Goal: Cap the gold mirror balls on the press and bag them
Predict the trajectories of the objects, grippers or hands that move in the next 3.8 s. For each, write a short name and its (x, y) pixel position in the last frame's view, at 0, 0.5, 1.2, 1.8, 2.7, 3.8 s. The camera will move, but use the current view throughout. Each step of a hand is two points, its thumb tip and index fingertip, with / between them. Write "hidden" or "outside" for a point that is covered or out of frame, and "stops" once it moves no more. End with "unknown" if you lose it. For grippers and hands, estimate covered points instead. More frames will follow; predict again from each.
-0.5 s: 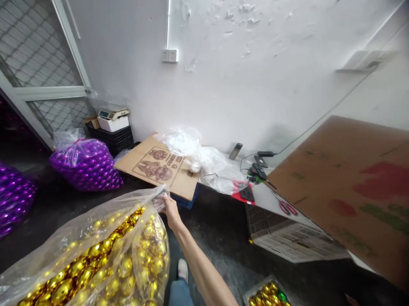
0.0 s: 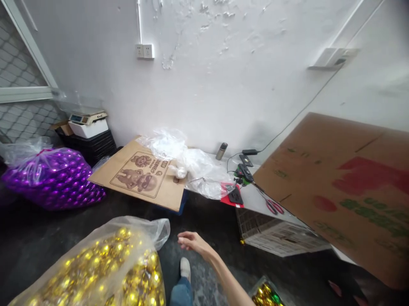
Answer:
purple tie strip: hidden (199, 180) (210, 179) (214, 174) (207, 175) (210, 166)
clear bag of silver caps: (208, 188) (212, 182) (219, 177) (213, 177) (217, 176) (217, 176)
right hand: (178, 239)/(178, 237) (209, 188)/(208, 189) (213, 176)/(210, 180) (223, 173)/(218, 177) (209, 178)/(207, 179) (209, 165)/(206, 167)

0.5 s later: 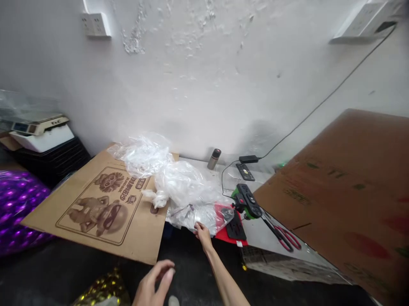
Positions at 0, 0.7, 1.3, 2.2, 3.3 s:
purple tie strip: (182, 209) (196, 207) (201, 201) (190, 208) (193, 196)
clear bag of silver caps: (198, 218) (207, 211) (199, 208) (204, 208) (204, 207)
left hand: (169, 267)/(171, 265) (191, 210)/(196, 202) (181, 199)/(186, 197) (187, 203)/(193, 196) (187, 199)/(192, 197)
right hand: (196, 223)/(195, 222) (199, 205)/(196, 210) (214, 200)/(207, 205) (193, 215)/(189, 216) (190, 198)/(186, 202)

